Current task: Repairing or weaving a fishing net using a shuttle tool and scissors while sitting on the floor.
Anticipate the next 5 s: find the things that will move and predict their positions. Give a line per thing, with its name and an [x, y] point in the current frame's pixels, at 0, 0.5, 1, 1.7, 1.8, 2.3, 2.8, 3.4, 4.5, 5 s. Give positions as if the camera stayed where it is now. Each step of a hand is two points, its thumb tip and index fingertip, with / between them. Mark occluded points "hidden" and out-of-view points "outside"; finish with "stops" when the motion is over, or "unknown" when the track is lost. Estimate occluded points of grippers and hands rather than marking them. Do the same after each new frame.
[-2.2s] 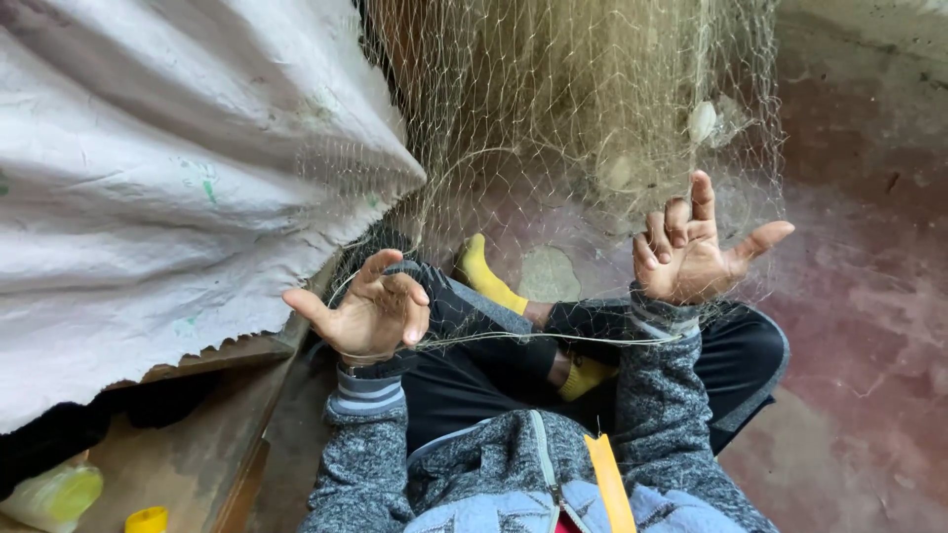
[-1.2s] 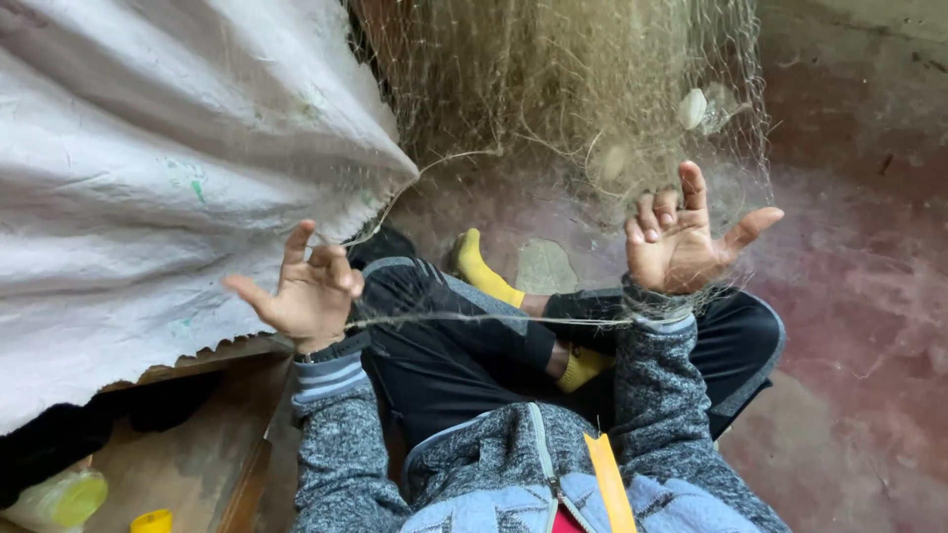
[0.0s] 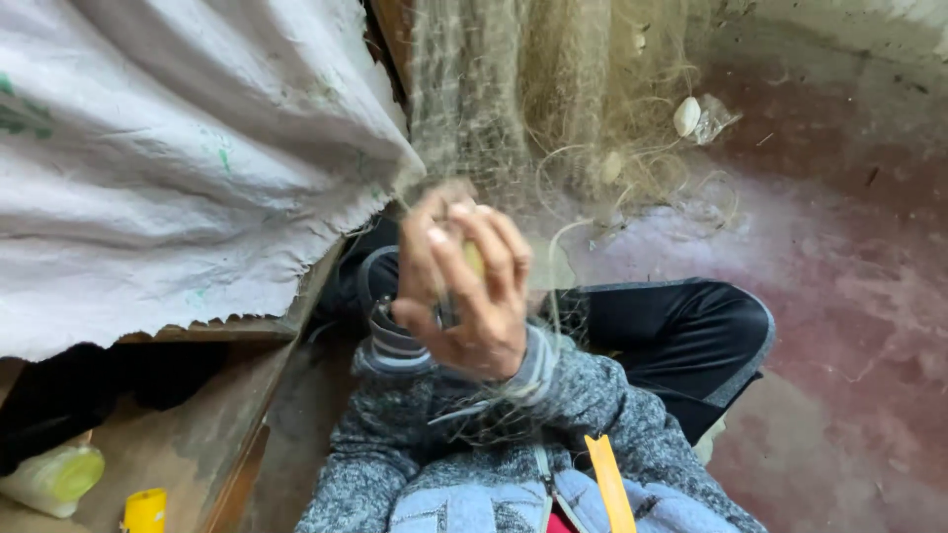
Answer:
fine mesh fishing net: [533, 126] [543, 140] [555, 133] [513, 134] [519, 133] [556, 132] [555, 134] [547, 133] [549, 117] [527, 120]
left hand: [454, 209]/[471, 195] [401, 188]/[442, 162] [374, 223]/[425, 137] [185, 328]/[321, 269] [189, 315]/[322, 262] [261, 276]/[365, 232] [266, 272]/[375, 231] [272, 301]/[383, 239] [258, 287]/[343, 230] [358, 239]/[400, 205]
right hand: [393, 303]/[439, 232] [394, 319]/[425, 250] [426, 319]/[433, 277] [543, 146]/[436, 103] [632, 145]/[513, 106] [718, 200]/[643, 198] [725, 203]/[641, 188] [738, 202]/[660, 190] [733, 238]/[636, 209] [342, 297]/[346, 207]

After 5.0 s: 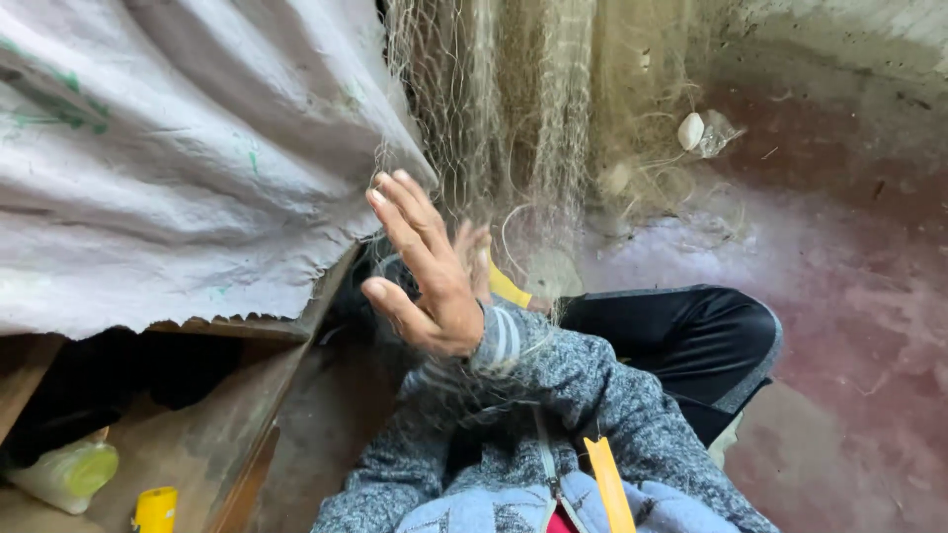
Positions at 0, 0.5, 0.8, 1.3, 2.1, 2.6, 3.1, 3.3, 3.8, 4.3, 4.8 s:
fine mesh fishing net: [541, 126] [569, 127] [565, 129] [591, 119] [588, 108] [601, 105] [589, 117] [584, 112] [596, 118] [581, 130] [587, 124]
left hand: [374, 240]/[416, 208] [358, 185]/[455, 148] [372, 232]/[453, 186] [486, 266]/[479, 214] [497, 208]/[499, 219] [610, 255]/[645, 256] [624, 280]/[655, 281] [640, 335]/[646, 303] [461, 205]/[541, 187] [436, 234]/[458, 228] [509, 252]/[545, 255]
right hand: [365, 282]/[372, 197] [449, 276]/[452, 229] [469, 261]/[478, 213] [774, 302]/[611, 271] [735, 274]/[755, 292] [587, 189]/[568, 168] [566, 204]/[562, 183] [578, 201]/[537, 183] [625, 249]/[578, 212] [686, 250]/[653, 211] [629, 266]/[568, 221]

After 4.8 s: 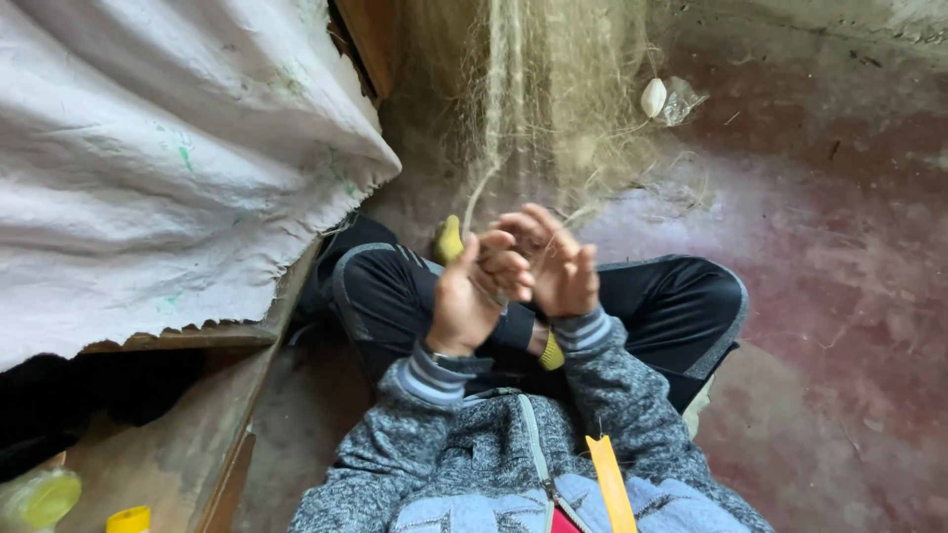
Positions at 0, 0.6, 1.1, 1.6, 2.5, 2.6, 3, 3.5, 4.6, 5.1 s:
fine mesh fishing net: [541, 96] [573, 96] [575, 113] [573, 110] [552, 93] [548, 89] [568, 95] [575, 107] [518, 101] [479, 114]
left hand: [470, 237]/[507, 238] [408, 191]/[424, 195] [418, 240]/[431, 230] [397, 234]/[406, 229] [401, 220]/[427, 223] [391, 213]/[418, 207] [408, 222]/[425, 212] [361, 246]/[391, 218] [378, 255]/[399, 266] [257, 256]/[279, 240]
right hand: [593, 244]/[529, 201] [719, 243]/[688, 239] [763, 237]/[739, 229] [758, 235]/[730, 213] [661, 238]/[642, 208] [672, 237]/[656, 208] [729, 239]/[721, 202] [792, 249]/[792, 200] [460, 236]/[477, 197] [505, 207]/[503, 195]

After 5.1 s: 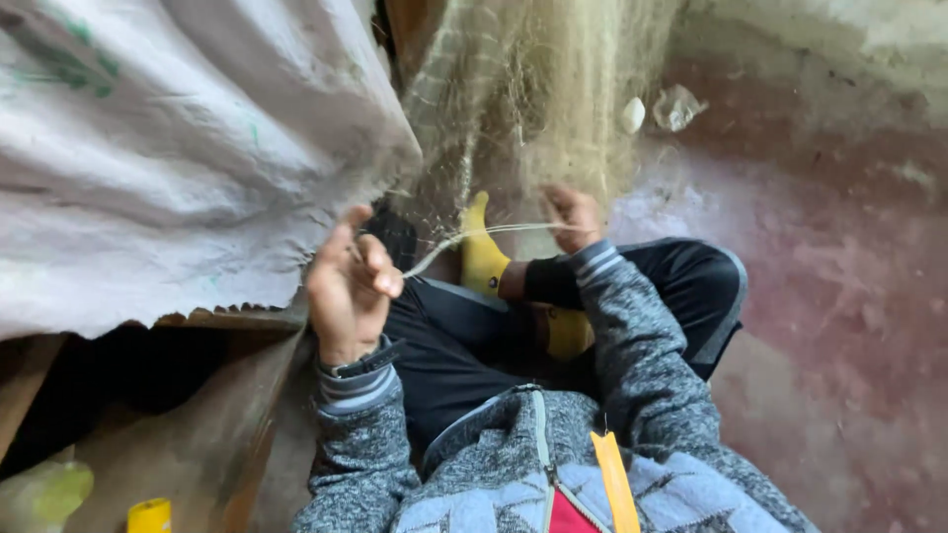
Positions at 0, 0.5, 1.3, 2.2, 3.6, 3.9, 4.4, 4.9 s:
fine mesh fishing net: [541, 104] [560, 116] [634, 153] [633, 160] [560, 90] [565, 80] [564, 107] [555, 110]
yellow-orange netting shuttle: [615, 484] [615, 484] [615, 484] [615, 484] [615, 484] [637, 451] [505, 327] [544, 277]
left hand: [345, 227]/[365, 213] [368, 232]/[383, 230] [452, 276]/[461, 290] [428, 285]/[439, 311] [428, 229]/[442, 243] [429, 214]/[449, 230] [438, 215]/[461, 230] [472, 215]/[489, 208]
right hand: [541, 196]/[539, 185] [736, 237]/[729, 199] [799, 252]/[783, 230] [722, 244]/[720, 236] [752, 383]/[751, 364] [703, 305]/[672, 318] [516, 284]/[515, 308] [572, 226]/[549, 225]

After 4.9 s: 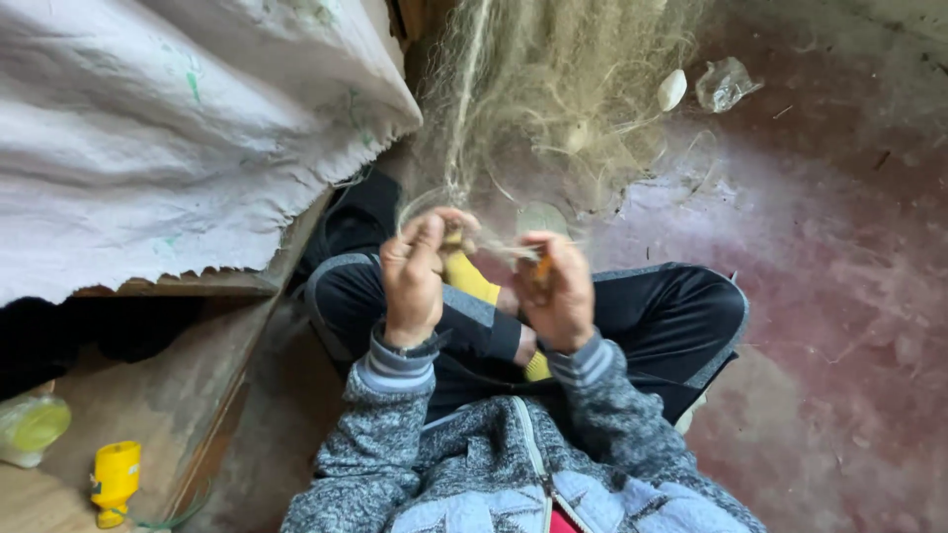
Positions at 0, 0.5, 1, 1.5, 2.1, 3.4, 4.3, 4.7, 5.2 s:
fine mesh fishing net: [548, 104] [572, 108] [566, 107] [592, 92] [589, 82] [585, 93] [579, 111] [580, 115] [568, 103]
yellow-orange netting shuttle: [542, 269] [645, 280] [548, 295] [641, 267] [663, 276] [673, 267] [679, 268] [677, 271] [616, 285]
left hand: [434, 222]/[456, 215] [423, 211]/[440, 211] [501, 255]/[519, 252] [418, 188]/[438, 182] [461, 205]/[466, 232] [410, 202]/[424, 232] [414, 233]/[422, 236] [410, 228]/[417, 233] [442, 232]/[448, 230]
right hand: [554, 245]/[528, 240] [661, 265]/[640, 256] [530, 305]/[514, 287] [683, 241]/[651, 216] [698, 235]/[669, 213] [709, 223]/[679, 202] [717, 232]/[684, 210] [712, 233]/[678, 215] [628, 243]/[591, 229]

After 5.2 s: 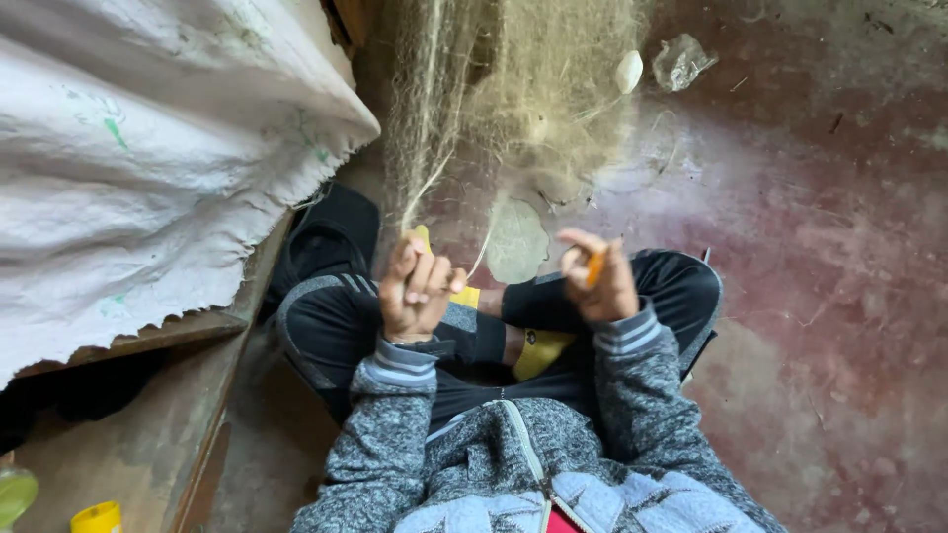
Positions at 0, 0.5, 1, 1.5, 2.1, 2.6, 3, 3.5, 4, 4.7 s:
fine mesh fishing net: [526, 104] [521, 98] [552, 105] [555, 113] [536, 125] [505, 114] [502, 130] [489, 124] [485, 124] [556, 132]
yellow-orange netting shuttle: [595, 268] [584, 282] [709, 281] [723, 283] [722, 290] [489, 272] [487, 268] [484, 264] [551, 284] [705, 330]
left hand: [410, 253]/[416, 251] [408, 230]/[417, 222] [326, 191]/[346, 170] [327, 218]/[344, 240] [313, 238]/[333, 242] [365, 253]/[382, 264] [378, 260]/[393, 273] [335, 286]/[354, 280] [258, 300]/[270, 292] [360, 334]/[372, 335]
right hand: [602, 239]/[564, 227] [569, 284]/[540, 289] [734, 262]/[711, 246] [767, 263]/[731, 253] [765, 264]/[735, 247] [477, 246]/[477, 226] [424, 287]/[447, 231] [448, 259]/[470, 199] [632, 211]/[638, 186] [817, 333]/[696, 266]

